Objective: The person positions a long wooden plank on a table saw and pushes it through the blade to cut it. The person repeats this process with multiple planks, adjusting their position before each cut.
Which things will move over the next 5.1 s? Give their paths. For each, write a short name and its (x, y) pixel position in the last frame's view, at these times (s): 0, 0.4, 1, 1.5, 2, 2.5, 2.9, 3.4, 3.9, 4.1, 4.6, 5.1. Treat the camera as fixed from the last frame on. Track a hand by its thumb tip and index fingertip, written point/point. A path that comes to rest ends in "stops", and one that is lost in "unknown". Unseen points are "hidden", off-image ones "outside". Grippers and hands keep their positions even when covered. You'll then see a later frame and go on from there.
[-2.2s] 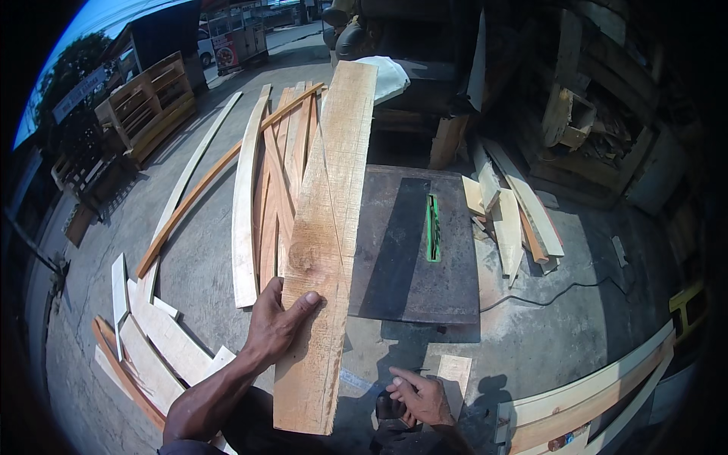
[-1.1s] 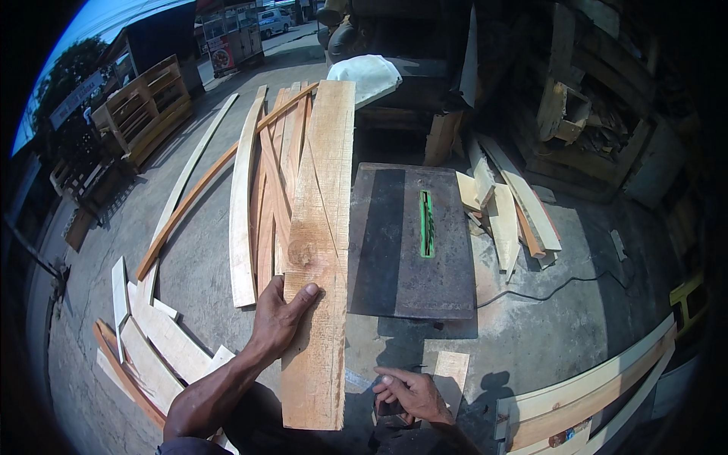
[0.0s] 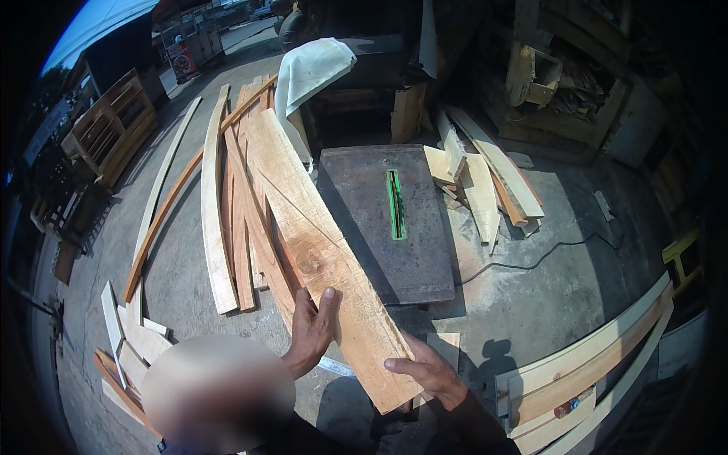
wooden plank with a knot: (324, 264) (390, 295) (404, 283) (399, 260) (395, 254) (395, 248) (394, 245) (395, 241) (394, 237) (393, 237) (393, 239) (425, 298)
left hand: (330, 287)/(329, 285) (358, 318)/(346, 287) (356, 314)/(350, 255) (353, 299)/(339, 244) (351, 293)/(339, 237) (350, 278)/(337, 235) (352, 273)/(337, 234) (351, 267)/(337, 232) (352, 259)/(338, 230) (352, 257)/(338, 228) (353, 263)/(339, 230) (290, 310)/(281, 263)
right hand: (387, 361)/(381, 328) (486, 343)/(475, 324) (450, 321)/(454, 274) (443, 284)/(444, 246) (443, 278)/(444, 242) (464, 268)/(446, 234) (470, 256)/(447, 231) (470, 252)/(446, 228) (473, 244)/(446, 225) (473, 242)/(447, 225) (471, 249)/(446, 226) (466, 321)/(454, 286)

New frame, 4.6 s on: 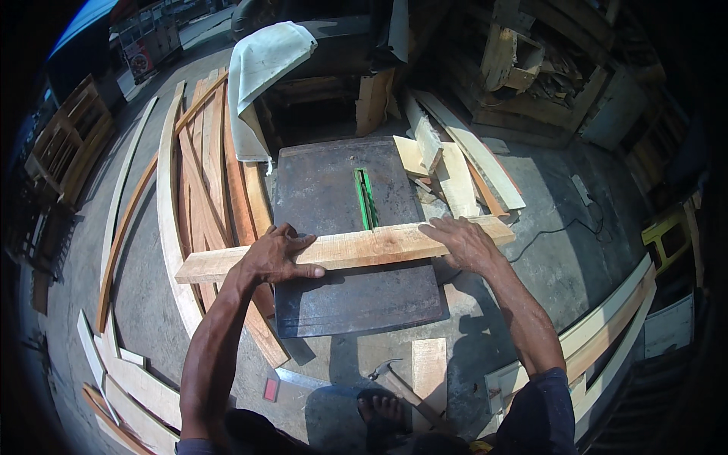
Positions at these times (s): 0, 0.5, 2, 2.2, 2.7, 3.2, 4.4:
wooden plank with a knot: (366, 248) (407, 308) (351, 293) (353, 288) (353, 283) (368, 290) (368, 283)
tapered wooden offcut: hidden (258, 301) (247, 326) stops
left hand: (324, 282)/(305, 241) (263, 334)/(246, 284) (354, 277)/(334, 243) (352, 266)/(335, 236) (352, 260)/(337, 231) (363, 280)/(337, 247) unknown
right hand: (453, 252)/(425, 228) (452, 328)/(438, 294) (346, 366)/(370, 323) (341, 357)/(369, 315) (339, 351)/(366, 311) (390, 354)/(403, 322) (390, 344)/(403, 314)

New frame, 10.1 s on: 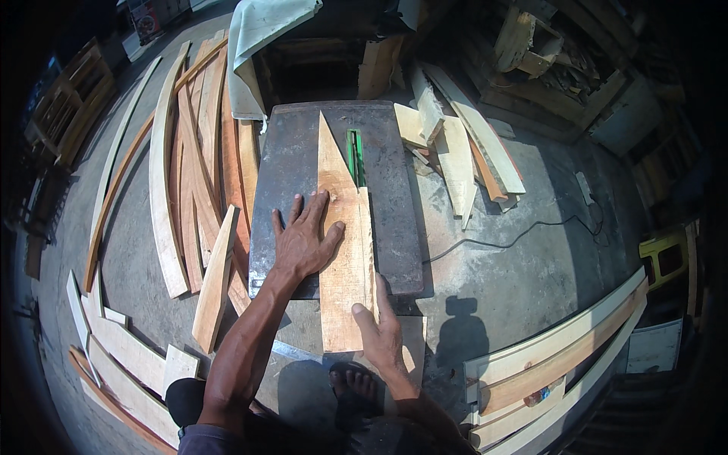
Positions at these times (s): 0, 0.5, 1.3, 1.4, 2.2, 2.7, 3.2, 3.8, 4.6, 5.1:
wooden plank with a knot: (347, 237) (347, 237) (356, 263) (359, 259) (363, 297) (358, 291) (293, 310) (271, 317) (348, 289) (347, 267)
right hand: (357, 305)/(377, 275) (357, 307)/(375, 276) (366, 350)/(390, 315) (370, 347)/(392, 313) (388, 379)/(401, 344) (377, 376)/(395, 342) (363, 382)/(372, 363) (366, 383)/(378, 367) (369, 380)/(385, 343) (360, 351)/(379, 315)

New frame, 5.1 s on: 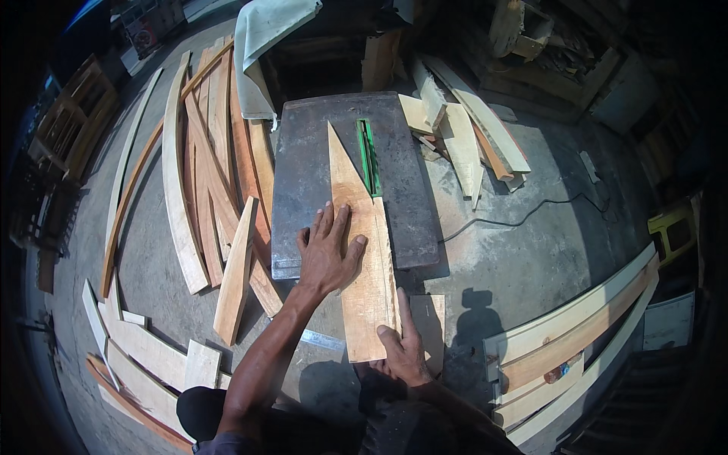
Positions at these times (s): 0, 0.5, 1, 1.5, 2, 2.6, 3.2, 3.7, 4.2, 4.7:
wooden plank with a knot: (365, 247) (365, 234) (366, 230) (365, 221) (363, 218) stops
right hand: (382, 328)/(398, 293) (382, 312)/(403, 274) (381, 308)/(399, 273) (380, 294)/(399, 259) (378, 293)/(393, 259) stops

